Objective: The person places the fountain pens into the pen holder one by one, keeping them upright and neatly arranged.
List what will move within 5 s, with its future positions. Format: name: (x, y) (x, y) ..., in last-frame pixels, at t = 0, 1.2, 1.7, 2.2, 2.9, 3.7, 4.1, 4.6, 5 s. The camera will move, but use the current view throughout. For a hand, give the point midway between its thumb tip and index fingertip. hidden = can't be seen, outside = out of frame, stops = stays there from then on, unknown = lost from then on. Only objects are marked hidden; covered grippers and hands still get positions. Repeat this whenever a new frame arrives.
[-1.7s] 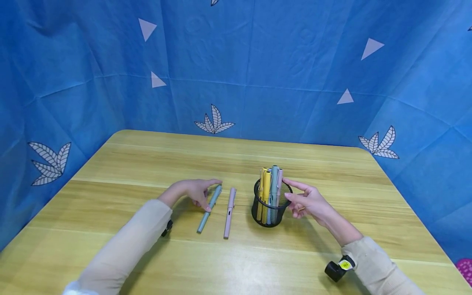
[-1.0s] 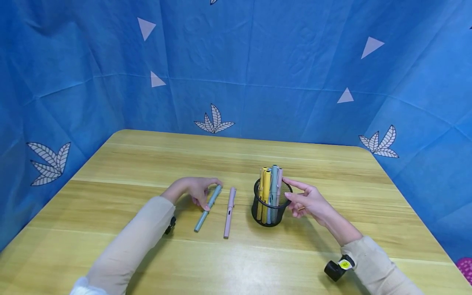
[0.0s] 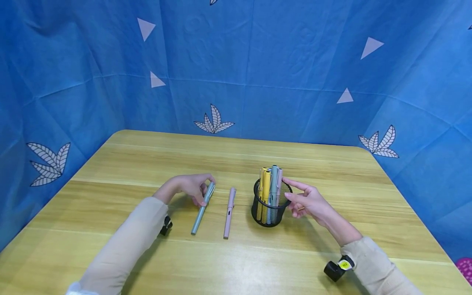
light blue-green fountain pen: (204, 208) (210, 192) (219, 187) (227, 176) (237, 166) (247, 164) (252, 168) (255, 172) (257, 177)
left hand: (213, 195) (220, 178) (228, 170) (232, 159) (237, 149) (246, 147) (252, 149) (255, 153) (258, 159)

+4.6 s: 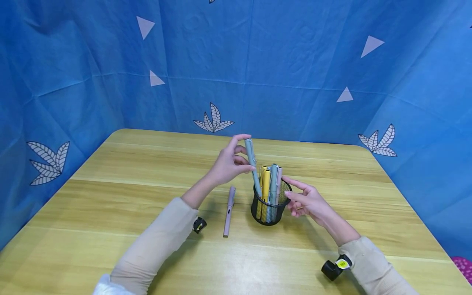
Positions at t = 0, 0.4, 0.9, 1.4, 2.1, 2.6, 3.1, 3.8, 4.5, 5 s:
light blue-green fountain pen: (254, 170) (256, 176) (258, 183) (258, 187) (259, 192) stops
left hand: (255, 152) (257, 158) (260, 165) (262, 170) (263, 176) (264, 179) (263, 178) (258, 178) (251, 178) (245, 184)

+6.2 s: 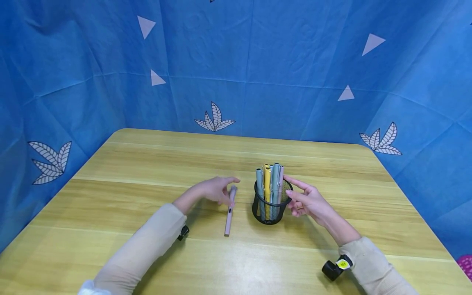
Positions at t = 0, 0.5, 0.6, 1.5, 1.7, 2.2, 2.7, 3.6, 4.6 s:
lilac fountain pen: (230, 211) (230, 210) (230, 211) (231, 210) (232, 210) (233, 211) (240, 214) (249, 208) (237, 193)
left hand: (239, 192) (238, 193) (238, 193) (239, 193) (239, 194) (235, 197) (232, 200) (237, 192) (242, 172)

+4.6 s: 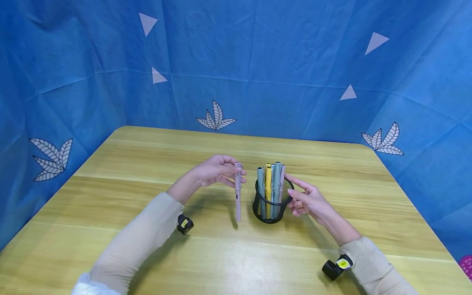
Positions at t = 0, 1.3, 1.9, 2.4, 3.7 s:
lilac fountain pen: (238, 192) (250, 176) (259, 165) (266, 170) (271, 193)
left hand: (243, 170) (257, 147) (264, 137) (275, 144) (283, 172)

